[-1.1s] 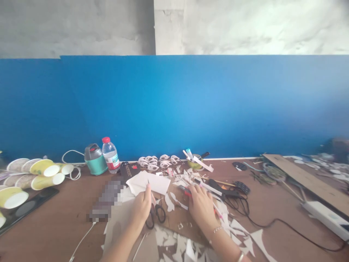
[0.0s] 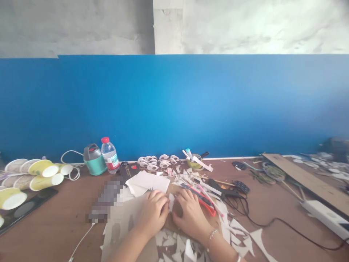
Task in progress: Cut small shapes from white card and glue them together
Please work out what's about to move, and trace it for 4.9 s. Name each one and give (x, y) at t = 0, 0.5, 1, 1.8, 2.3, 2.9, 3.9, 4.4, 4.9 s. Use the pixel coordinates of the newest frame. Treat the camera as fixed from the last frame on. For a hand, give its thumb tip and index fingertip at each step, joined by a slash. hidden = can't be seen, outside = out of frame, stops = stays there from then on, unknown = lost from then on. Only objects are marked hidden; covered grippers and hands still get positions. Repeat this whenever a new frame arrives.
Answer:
black hot glue gun: (219, 188) (219, 188) (219, 188) (219, 188) (221, 187) (214, 184) (205, 183) (195, 178) (193, 184)
left hand: (165, 203)/(172, 204) (166, 203)/(173, 205) (165, 203)/(172, 203) (165, 196)/(166, 201) (168, 198)/(168, 202) (167, 197)/(168, 201) (167, 198)/(168, 201) (167, 197)/(168, 201) (166, 194)/(167, 200)
right hand: (177, 212)/(174, 204) (181, 206)/(179, 208) (187, 200)/(181, 199) (222, 187)/(213, 182) (234, 195)/(222, 184) (211, 189)/(208, 182) (209, 192)/(204, 183) (198, 184)/(194, 177) (197, 187)/(191, 183)

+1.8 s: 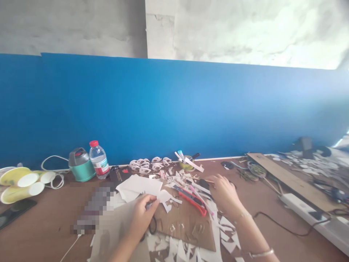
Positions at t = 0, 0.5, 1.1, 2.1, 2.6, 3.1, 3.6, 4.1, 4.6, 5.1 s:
black hot glue gun: (206, 185) (211, 186) (204, 184) (196, 183) (186, 180) (184, 186) (174, 204) stops
right hand: (212, 187)/(204, 182) (223, 193)/(212, 184) (202, 189)/(199, 182) (200, 192)/(195, 184) (190, 185)/(186, 178) (188, 188)/(183, 184) (178, 210)/(173, 206) stops

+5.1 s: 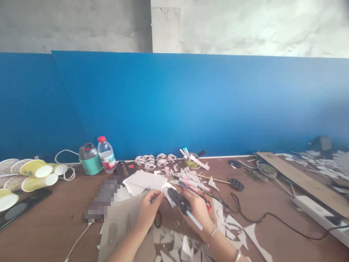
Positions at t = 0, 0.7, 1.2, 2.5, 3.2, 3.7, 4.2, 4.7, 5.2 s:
black hot glue gun: (179, 199) (212, 180) (213, 185) stops
right hand: (182, 205)/(180, 204) (222, 190)/(213, 178) (222, 188)/(217, 177) (176, 186)/(173, 189) (172, 189)/(169, 190) (173, 189)/(170, 190) (175, 190)/(172, 188) (171, 189)/(168, 190) (171, 189)/(169, 191)

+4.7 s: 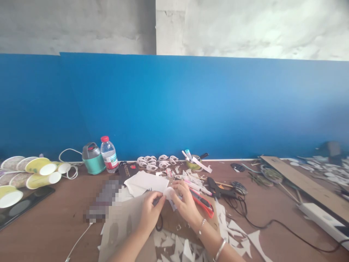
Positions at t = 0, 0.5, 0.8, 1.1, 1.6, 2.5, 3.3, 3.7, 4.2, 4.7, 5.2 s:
rounded white card cutout: (169, 193) (169, 193) (169, 193) (166, 189) (157, 184) stops
left hand: (164, 195)/(165, 200) (164, 195)/(165, 201) (165, 196)/(165, 200) (161, 192)/(162, 196) (153, 188)/(154, 192) stops
right hand: (172, 192)/(170, 192) (172, 191)/(171, 193) (172, 192)/(170, 194) (184, 181)/(179, 183) (186, 181)/(184, 185) (182, 187)/(182, 188) (189, 178)/(189, 191) (183, 187)/(185, 189) (183, 182)/(184, 188) (183, 182)/(183, 187) (183, 182)/(185, 192)

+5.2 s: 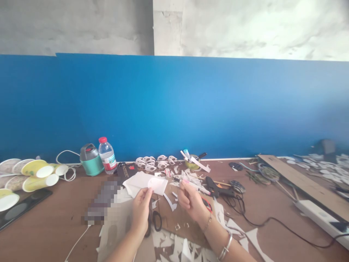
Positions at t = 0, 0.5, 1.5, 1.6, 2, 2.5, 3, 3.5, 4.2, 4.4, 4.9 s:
black hot glue gun: (214, 188) (214, 188) (214, 188) (214, 188) (214, 188) (214, 188) (214, 188) (215, 189) (204, 178) (180, 195) (176, 202)
rounded white card cutout: (155, 183) (155, 184) (155, 183) (155, 183) (155, 184) (155, 184) (157, 185) (159, 186) (159, 186) (160, 186) (165, 188)
left hand: (152, 188)/(153, 192) (152, 188)/(153, 193) (152, 188)/(153, 193) (152, 189)/(153, 192) (152, 189)/(153, 192) (152, 188)/(153, 193) (154, 189)/(155, 193) (155, 190)/(156, 195) (156, 190)/(157, 193) (157, 190)/(157, 194) (161, 192)/(160, 197)
right hand: (182, 182)/(183, 191) (184, 181)/(188, 193) (183, 187)/(188, 193) (183, 189)/(189, 194) (182, 191)/(187, 194) (185, 183)/(188, 193) (184, 182)/(187, 190) (224, 194)/(217, 185) (200, 182)/(200, 180) (183, 200)/(181, 197) (179, 207)/(176, 205)

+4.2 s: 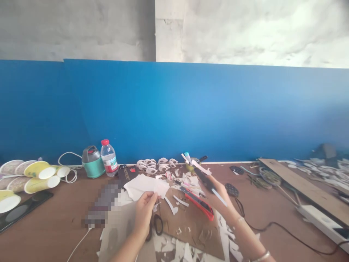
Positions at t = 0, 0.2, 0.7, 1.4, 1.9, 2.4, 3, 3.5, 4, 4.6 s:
black hot glue gun: (206, 181) (182, 198) (177, 206) (178, 207) (178, 207) (178, 207) (179, 207) (180, 206) (186, 197) (218, 192)
right hand: (201, 186)/(201, 184) (184, 203)/(182, 201) (180, 211)/(177, 208) (183, 213)/(179, 210) (184, 211)/(181, 211) (184, 212)/(181, 212) (184, 210)/(183, 211) (186, 210)/(182, 209) (198, 204)/(190, 197) (230, 199)/(217, 185)

